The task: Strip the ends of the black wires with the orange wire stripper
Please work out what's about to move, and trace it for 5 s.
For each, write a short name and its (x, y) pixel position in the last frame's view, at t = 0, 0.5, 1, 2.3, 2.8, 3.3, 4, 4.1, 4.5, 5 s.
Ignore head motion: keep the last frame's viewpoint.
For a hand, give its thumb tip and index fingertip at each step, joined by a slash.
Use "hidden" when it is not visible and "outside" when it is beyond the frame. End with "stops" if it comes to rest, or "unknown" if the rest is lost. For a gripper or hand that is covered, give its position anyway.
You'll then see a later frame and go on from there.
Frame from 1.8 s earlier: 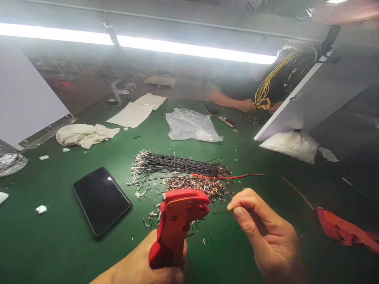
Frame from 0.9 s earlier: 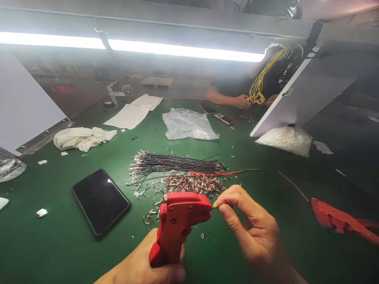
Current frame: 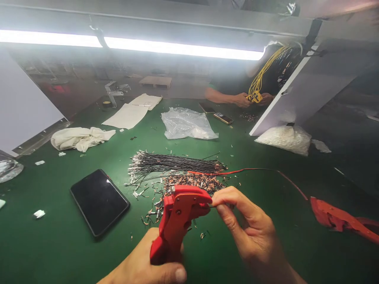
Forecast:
orange wire stripper: (176, 221) (176, 227) (175, 232) (180, 230) (174, 225) (176, 225) stops
single black wire: (214, 204) (220, 207) (219, 212) (220, 211) (225, 209) (232, 211) (233, 213) (233, 213) (231, 213) (224, 211)
left hand: (187, 273)/(168, 264) outside/(178, 271) outside/(176, 274) outside/(186, 268) outside/(183, 281) (185, 276)/(186, 269) (182, 282)/(184, 266) (182, 279)/(181, 270) (187, 264)/(177, 263) (185, 267)/(177, 266)
right hand: (220, 205)/(212, 211) (222, 206)/(218, 217) (221, 209)/(219, 220) (220, 211)/(219, 222) (225, 208)/(220, 215) (227, 210)/(221, 213) (225, 212)/(222, 216) (224, 213)/(221, 218) (224, 213)/(220, 219) (222, 209)/(222, 217)

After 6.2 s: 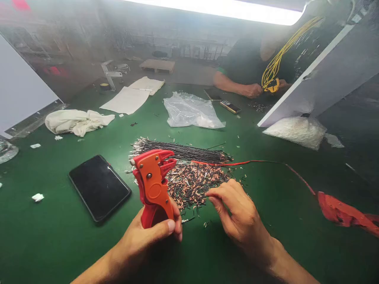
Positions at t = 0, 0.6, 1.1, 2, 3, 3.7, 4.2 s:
orange wire stripper: (155, 190) (157, 192) (159, 193) (161, 204) (178, 217) (174, 211) (170, 206)
single black wire: (211, 196) (211, 198) (215, 200) (215, 184) (235, 184) (222, 182) (203, 195)
left hand: (175, 220)/(177, 215) (175, 223)/(178, 219) (174, 224)/(179, 219) (174, 242)/(181, 238) (188, 271)/(184, 270) (180, 260)/(188, 251) (177, 251)/(187, 244)
right hand: (214, 198)/(208, 200) (210, 195)/(206, 200) (215, 196)/(209, 203) (219, 185)/(208, 185) (242, 189)/(236, 185) (230, 188)/(221, 182) (206, 200)/(197, 202)

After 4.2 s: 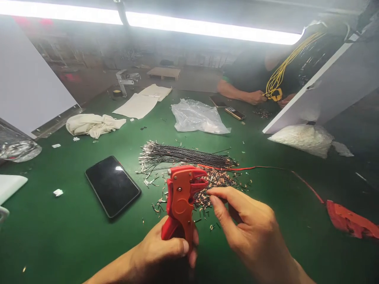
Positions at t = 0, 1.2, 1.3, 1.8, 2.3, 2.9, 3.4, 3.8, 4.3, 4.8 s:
orange wire stripper: (180, 205) (183, 208) (185, 207) (176, 204) (187, 214) (185, 215) (183, 215) (186, 213) (183, 211) (184, 210)
single black wire: (212, 194) (205, 204) (206, 204) (195, 210) hidden hidden hidden hidden hidden hidden
left hand: (188, 246)/(196, 241) (190, 251)/(193, 251) (192, 251)/(197, 252) (198, 275)/(204, 247) outside/(215, 256) (203, 272)/(211, 248) (194, 273)/(195, 254) (208, 274)/(207, 253) (205, 271)/(211, 248) (194, 264)/(200, 248)
right hand: (215, 199)/(206, 200) (206, 202)/(204, 215) (208, 200)/(205, 214) (205, 207)/(197, 214) (196, 243)/(177, 224) (199, 235)/(185, 225) (199, 238)/(182, 223) (199, 232)/(183, 219) (198, 233)/(184, 224) (194, 231)/(184, 221)

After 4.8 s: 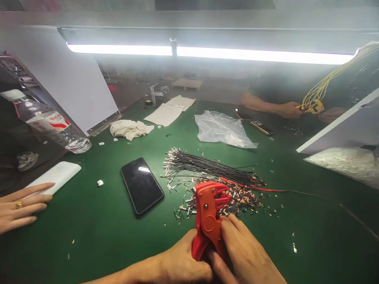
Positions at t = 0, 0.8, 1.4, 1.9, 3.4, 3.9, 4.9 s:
orange wire stripper: (208, 221) (197, 208) (201, 211) (201, 213) (209, 225) (202, 215) (206, 222)
single black wire: hidden hidden hidden (228, 212) (242, 203) (248, 204) (231, 222)
left hand: (220, 280)/(226, 264) (213, 268)/(220, 249) (223, 275)/(223, 256) (221, 274)/(222, 257) (224, 279)/(225, 271) (211, 269)/(221, 248) (228, 274)/(230, 267)

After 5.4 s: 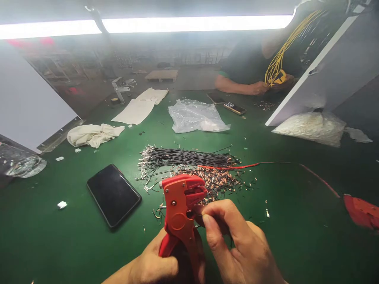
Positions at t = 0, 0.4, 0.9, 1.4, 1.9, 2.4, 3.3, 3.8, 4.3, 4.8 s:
orange wire stripper: (178, 219) (179, 219) (181, 220) (182, 221) (181, 223) (180, 224) (182, 227) (180, 225) (182, 225) (182, 221)
single black wire: (201, 216) (197, 217) (198, 217) (193, 216) (192, 221) (192, 227) (211, 242) (214, 240) (211, 239) (202, 224)
left hand: (197, 274)/(203, 268) (202, 264)/(202, 253) (200, 265)/(204, 259) (201, 260)/(202, 250) (197, 269)/(195, 278) (196, 265)/(190, 266) (201, 282)/(210, 263) (199, 280)/(201, 279) (193, 278)/(193, 272) (183, 283)/(193, 268)
right hand: (209, 220)/(200, 222) (204, 220)/(196, 223) (205, 224)/(198, 227) (200, 223)/(192, 224) (200, 230)/(185, 222) (199, 232)/(188, 226) (199, 231)/(198, 237) (199, 229)/(198, 232) (200, 232)/(197, 231) (203, 225)/(197, 229)

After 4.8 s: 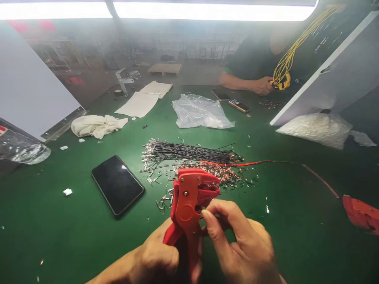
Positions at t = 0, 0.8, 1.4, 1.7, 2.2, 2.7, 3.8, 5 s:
orange wire stripper: (186, 211) (180, 207) (163, 194) (179, 201) (248, 144) (249, 152) (231, 170) (214, 186)
single black wire: (207, 215) (210, 200) (215, 209) (217, 214) (217, 214) hidden (211, 212) (182, 187)
left hand: (187, 267)/(196, 254) (182, 262)/(197, 237) (173, 245)/(189, 222) (188, 235)/(194, 208) (222, 223)/(205, 224) (210, 204)/(214, 210) (207, 211)/(207, 199) (181, 187)/(180, 186)
right hand: (209, 215)/(203, 219) (208, 192)/(210, 206) (184, 235)/(189, 203) (176, 254)/(179, 196) (249, 176)/(227, 169) (248, 184)/(231, 176) (229, 224)/(208, 178) (225, 249)/(204, 217)

